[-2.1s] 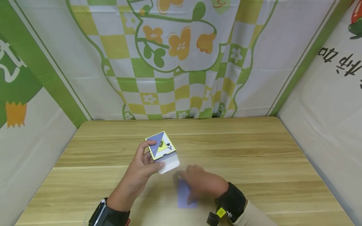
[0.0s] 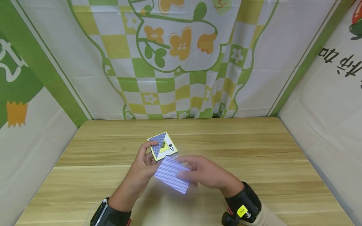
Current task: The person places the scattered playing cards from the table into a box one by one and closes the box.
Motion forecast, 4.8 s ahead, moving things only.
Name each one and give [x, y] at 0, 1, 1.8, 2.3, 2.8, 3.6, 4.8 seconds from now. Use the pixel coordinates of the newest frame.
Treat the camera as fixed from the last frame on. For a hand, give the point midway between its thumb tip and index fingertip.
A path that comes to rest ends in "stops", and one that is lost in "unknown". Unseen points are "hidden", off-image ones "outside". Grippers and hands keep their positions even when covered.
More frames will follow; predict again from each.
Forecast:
blue and yellow playing card box: [163, 147] [160, 145] [162, 146] [165, 147] [169, 151] [165, 149] [177, 150]
blue-backed playing card: [173, 175] [173, 166] [173, 165] [171, 160] hidden hidden hidden
left hand: [157, 152] [155, 152] [157, 153] [158, 154] [162, 157] [159, 153] [174, 164]
right hand: [171, 168] [172, 161] [170, 162] [170, 162] [177, 153] [173, 165] [185, 149]

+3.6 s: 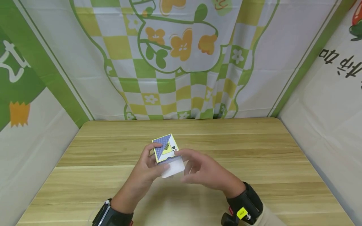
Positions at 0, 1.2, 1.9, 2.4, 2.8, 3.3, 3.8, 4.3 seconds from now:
blue and yellow playing card box: [166, 149] [178, 151] [180, 171] [180, 173] [179, 173] [179, 173] [182, 179] [182, 181]
left hand: [160, 153] [175, 165] [166, 152] [169, 156] [169, 156] [170, 160] [174, 167] [174, 172]
right hand: [174, 165] [186, 149] [180, 151] [181, 150] [180, 154] [177, 160] [178, 166] [179, 172]

